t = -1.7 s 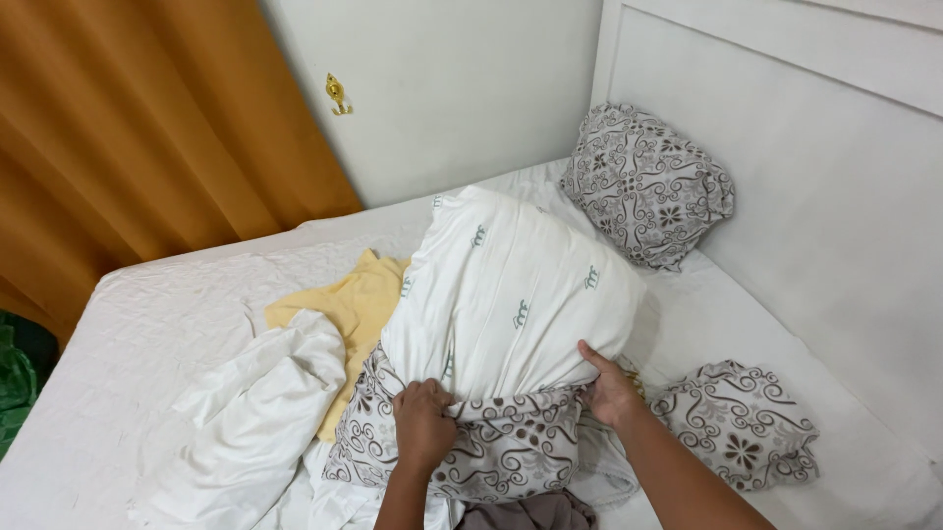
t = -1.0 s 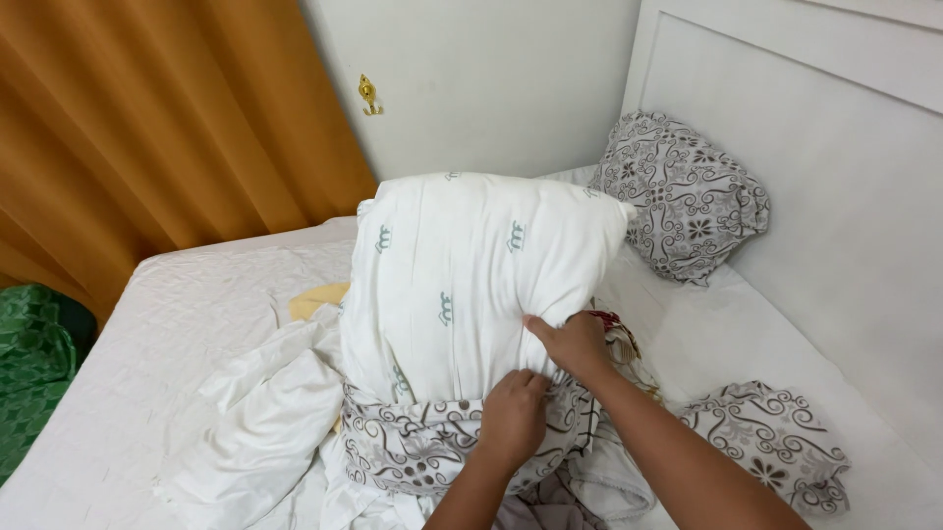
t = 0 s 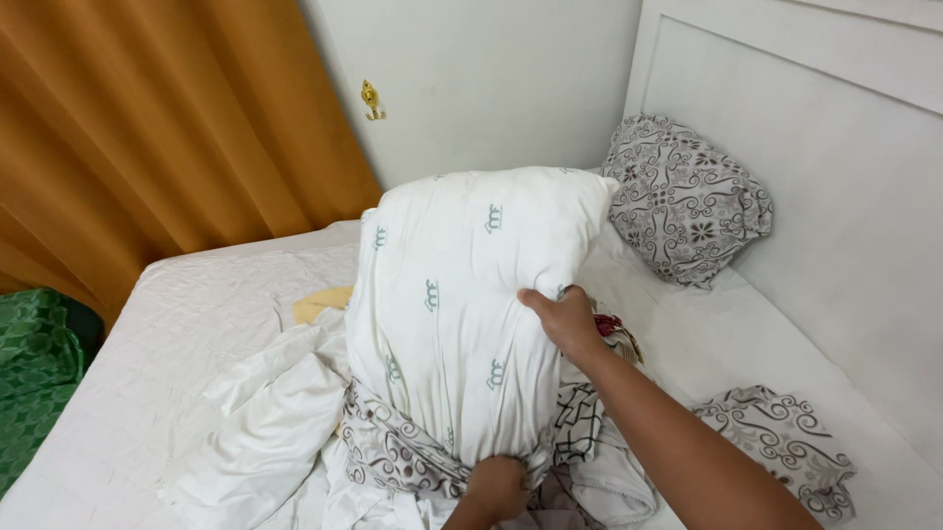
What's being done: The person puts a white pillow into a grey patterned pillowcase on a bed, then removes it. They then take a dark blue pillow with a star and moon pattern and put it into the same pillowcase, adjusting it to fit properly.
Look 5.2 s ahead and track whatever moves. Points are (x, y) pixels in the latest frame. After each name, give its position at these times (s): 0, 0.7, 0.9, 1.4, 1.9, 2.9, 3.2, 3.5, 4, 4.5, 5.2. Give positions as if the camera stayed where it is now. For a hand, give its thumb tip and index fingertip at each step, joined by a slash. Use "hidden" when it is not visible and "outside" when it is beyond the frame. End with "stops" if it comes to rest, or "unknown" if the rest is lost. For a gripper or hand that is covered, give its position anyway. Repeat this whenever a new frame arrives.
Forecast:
white pillow with green logos: (471, 309) (492, 318) (492, 317) (511, 326) (555, 326) (599, 318) (592, 304) (578, 322) (598, 347) (637, 355) (689, 384)
grey patterned pillowcase: (413, 453) (446, 462) (445, 456) (444, 448) (434, 428) (455, 395) (417, 350) (418, 341) (468, 364) (486, 393) (507, 400)
left hand: (516, 500)/(517, 493) (408, 374)/(372, 335) (406, 376)/(371, 353) (416, 396)/(412, 390) (477, 408)/(489, 398) (550, 370)/(507, 338) (510, 303)/(499, 291) (441, 291)/(438, 283) (438, 318)/(435, 301) (462, 339)/(464, 327) (554, 357)/(522, 334)
right hand: (522, 296)/(532, 302) (550, 311)/(557, 307) (556, 316)/(564, 320) (513, 350)/(536, 300) (510, 404)/(479, 357) (549, 363)/(550, 347) (534, 319)/(543, 310) (540, 335)/(555, 322) (583, 367)/(599, 352) (539, 391)/(538, 334) (550, 385)/(552, 362)

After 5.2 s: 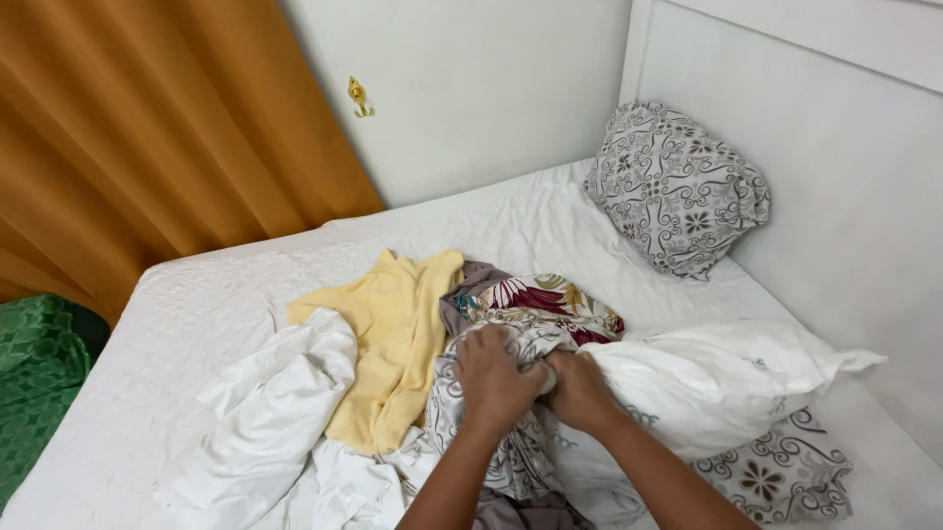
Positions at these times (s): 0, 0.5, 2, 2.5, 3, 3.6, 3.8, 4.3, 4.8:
white pillow with green logos: (685, 390) (679, 394) (655, 383) (651, 381) (631, 346) (652, 367) (651, 359) (619, 221) (506, 291)
grey patterned pillowcase: (494, 409) (487, 419) (503, 403) (500, 417) (459, 351) (459, 348) (466, 315) (438, 237) (405, 354)
left hand: (542, 364)/(510, 339) (500, 360)/(490, 344) (537, 381)/(473, 332) (528, 377)/(506, 353) (500, 313)/(473, 292) (506, 329)/(484, 310) (515, 319)/(512, 300) (526, 282)/(510, 263) (467, 349)/(464, 344)
right hand: (540, 392)/(543, 367) (531, 407)/(517, 364) (647, 347)/(663, 307) (622, 347)/(633, 309) (597, 334)/(672, 296) (548, 412)/(582, 380) (533, 375)/(555, 365) (531, 314)/(542, 285) (507, 319)/(552, 237)

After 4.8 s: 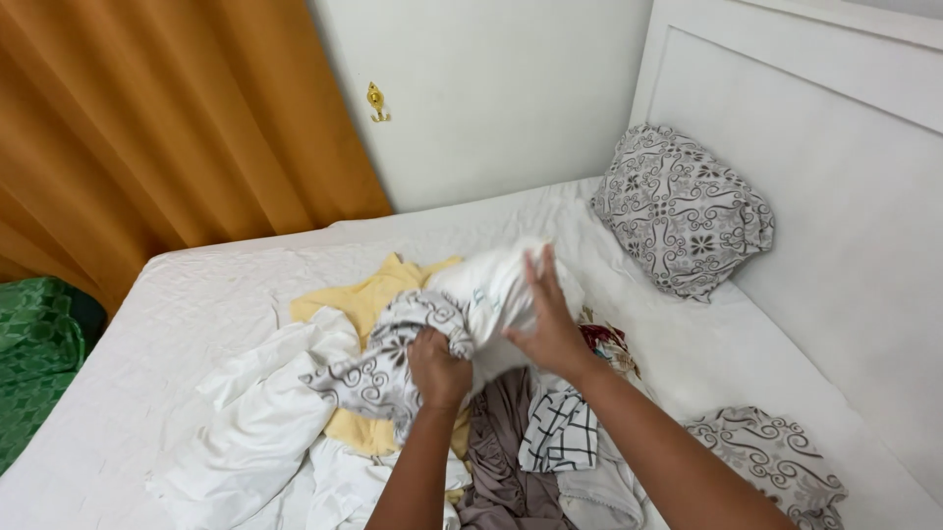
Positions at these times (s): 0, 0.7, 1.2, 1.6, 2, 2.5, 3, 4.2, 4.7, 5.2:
white pillow with green logos: (501, 294) (513, 320) (516, 326) (517, 337) (523, 348) (537, 357) (530, 405) (518, 405) stops
grey patterned pillowcase: (398, 353) (415, 371) (416, 378) (408, 370) (428, 365) (444, 365) (460, 379) (532, 412) (471, 428) (451, 411)
left hand: (459, 351)/(457, 346) (486, 380)/(474, 347) (474, 349)/(464, 358) (457, 337)/(429, 328) (467, 339)/(447, 329) (459, 338)/(448, 325) (467, 301)/(449, 275) (565, 443)/(499, 345) (429, 407)/(408, 384) (389, 396)/(379, 361)
right hand: (501, 322)/(548, 242) (503, 391)/(495, 333) (505, 400)/(523, 321) (504, 391)/(530, 317) (506, 387)/(529, 310) (482, 452)/(485, 364) (504, 505)/(492, 449) (568, 399)/(561, 370) (516, 435)/(513, 377) (442, 450)/(445, 376)

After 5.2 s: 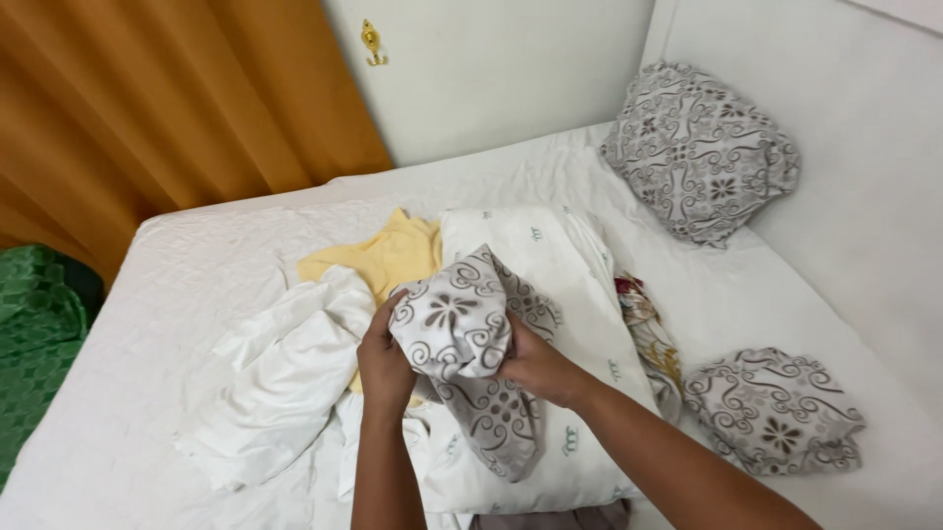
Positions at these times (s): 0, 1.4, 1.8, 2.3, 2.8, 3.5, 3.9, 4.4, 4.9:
grey patterned pillowcase: (471, 346) (352, 395) stops
left hand: (418, 324)/(405, 290) (430, 334)/(397, 294) (506, 329)/(475, 277) (591, 320)/(559, 265) (694, 268)/(661, 214) (728, 216)/(694, 173) (716, 185)/(690, 142) (722, 178)/(702, 134) (708, 183)/(699, 142)
right hand: (474, 371)/(472, 303) (457, 351)/(440, 290) (514, 344)/(511, 282) (609, 320)/(616, 257) (729, 280)/(735, 219) (766, 224)/(775, 167) (769, 194)/(775, 143) (759, 185)/(761, 141) (729, 191)/(742, 148)

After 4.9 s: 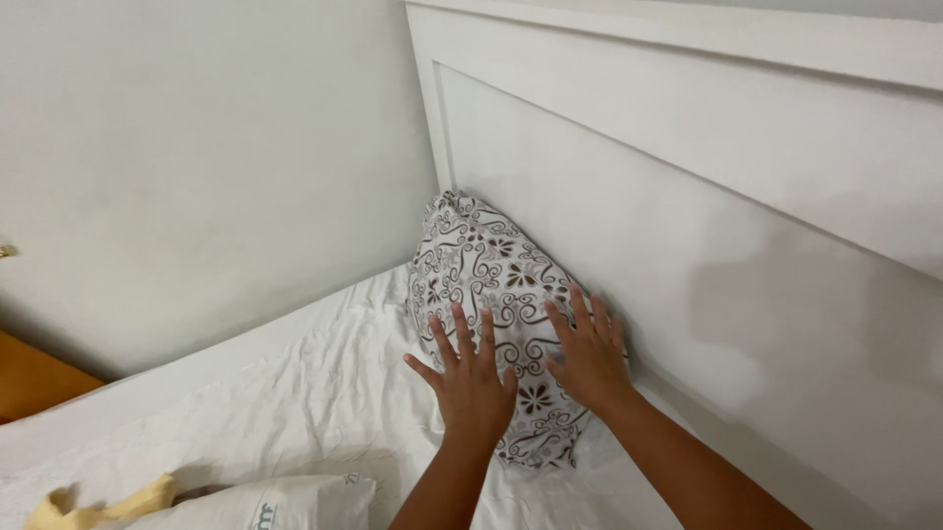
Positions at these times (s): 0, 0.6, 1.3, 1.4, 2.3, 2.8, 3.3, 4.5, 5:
dark blue pillow in grey patterned pillowcase: (505, 317) (505, 317) (496, 335) (489, 347) outside outside outside outside outside
left hand: (509, 370)/(483, 311) (507, 388)/(480, 324) (457, 490)/(426, 416) (447, 503)/(414, 427) outside outside outside outside outside
right hand: (547, 365)/(551, 302) (550, 387)/(546, 315) (525, 435)/(509, 420) (511, 448)/(495, 435) outside outside outside outside outside

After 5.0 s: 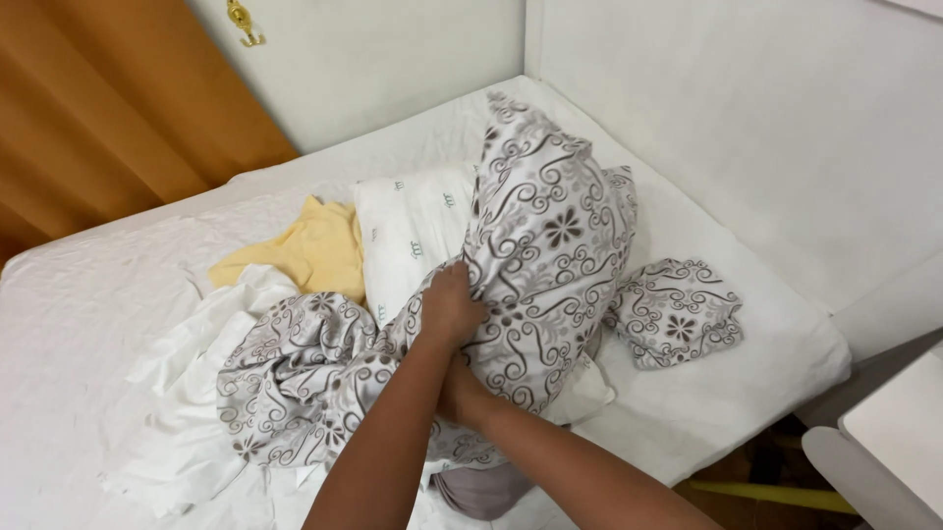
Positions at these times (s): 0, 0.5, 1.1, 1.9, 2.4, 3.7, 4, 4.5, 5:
dark blue pillow in grey patterned pillowcase: (523, 287) (516, 296) (499, 319) (452, 338) (459, 348) (498, 372) (489, 371) (479, 372) (476, 365)
left hand: (479, 307)/(464, 272) (454, 326)/(454, 300) (409, 383)/(412, 361) (307, 338)/(303, 320) (436, 302)/(405, 289) (439, 282)/(401, 278) (465, 291)/(426, 292) (538, 280)/(526, 280) (523, 352)/(546, 325)
right hand: (425, 375)/(417, 356) (506, 296)/(494, 268) (499, 250)/(513, 188) (401, 372)/(395, 307) (446, 373)/(435, 337) (522, 314)/(521, 283) (523, 311)/(521, 289) (520, 296)/(539, 265) (568, 260)/(575, 247)

